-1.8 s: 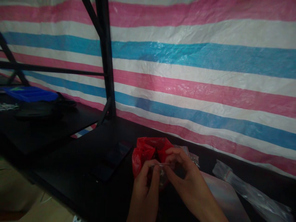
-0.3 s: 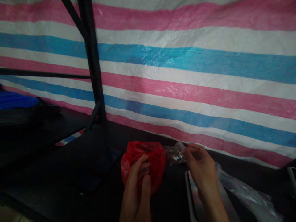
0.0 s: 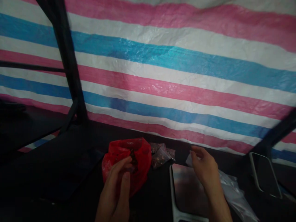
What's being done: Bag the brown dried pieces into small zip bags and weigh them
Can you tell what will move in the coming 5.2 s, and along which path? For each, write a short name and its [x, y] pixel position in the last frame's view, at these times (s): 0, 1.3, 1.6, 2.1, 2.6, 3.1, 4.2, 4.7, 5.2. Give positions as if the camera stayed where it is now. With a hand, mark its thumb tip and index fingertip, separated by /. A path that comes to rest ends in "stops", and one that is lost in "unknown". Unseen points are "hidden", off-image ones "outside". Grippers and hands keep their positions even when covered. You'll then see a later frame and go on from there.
small clear zip bag: hidden [197, 186] [152, 188] [96, 173] [110, 171] [92, 168] [131, 180] [136, 178] [107, 168]
small clear plastic scoop cup: hidden [127, 171] [127, 171] [125, 169] [124, 167] [123, 166] [134, 170] [145, 166] [150, 152]
left hand: [126, 171]/[128, 160] [164, 215]/[163, 181] [147, 194]/[158, 174] [92, 170]/[101, 162] [110, 173]/[110, 160] [103, 165]/[103, 158] [132, 181]/[135, 162] [142, 179]/[140, 159] [114, 165]/[110, 155]
right hand: [192, 151]/[189, 148] [198, 172]/[194, 160] [148, 180]/[142, 171] [129, 172]/[122, 166] [145, 167]/[135, 157] [130, 172]/[120, 161] [140, 179]/[131, 163] [151, 175]/[132, 160] [147, 156]/[145, 147]

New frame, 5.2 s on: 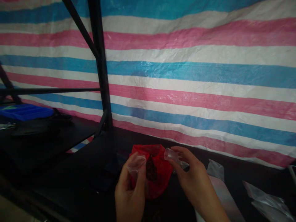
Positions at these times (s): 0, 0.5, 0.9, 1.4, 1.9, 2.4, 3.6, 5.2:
small clear zip bag: [137, 166] [130, 171] [124, 175] [123, 167] [150, 169] [127, 167] [141, 172] [130, 184]
small clear plastic scoop cup: [171, 155] [157, 163] [148, 168] [151, 160] [154, 164] [158, 164] [151, 162] hidden
right hand: [168, 159]/[166, 151] [156, 174]/[144, 167] [148, 172]/[141, 164] [152, 164]/[149, 155] [161, 167]/[147, 158] [160, 164]/[148, 159] [155, 168]/[148, 157] [156, 184]/[141, 177]

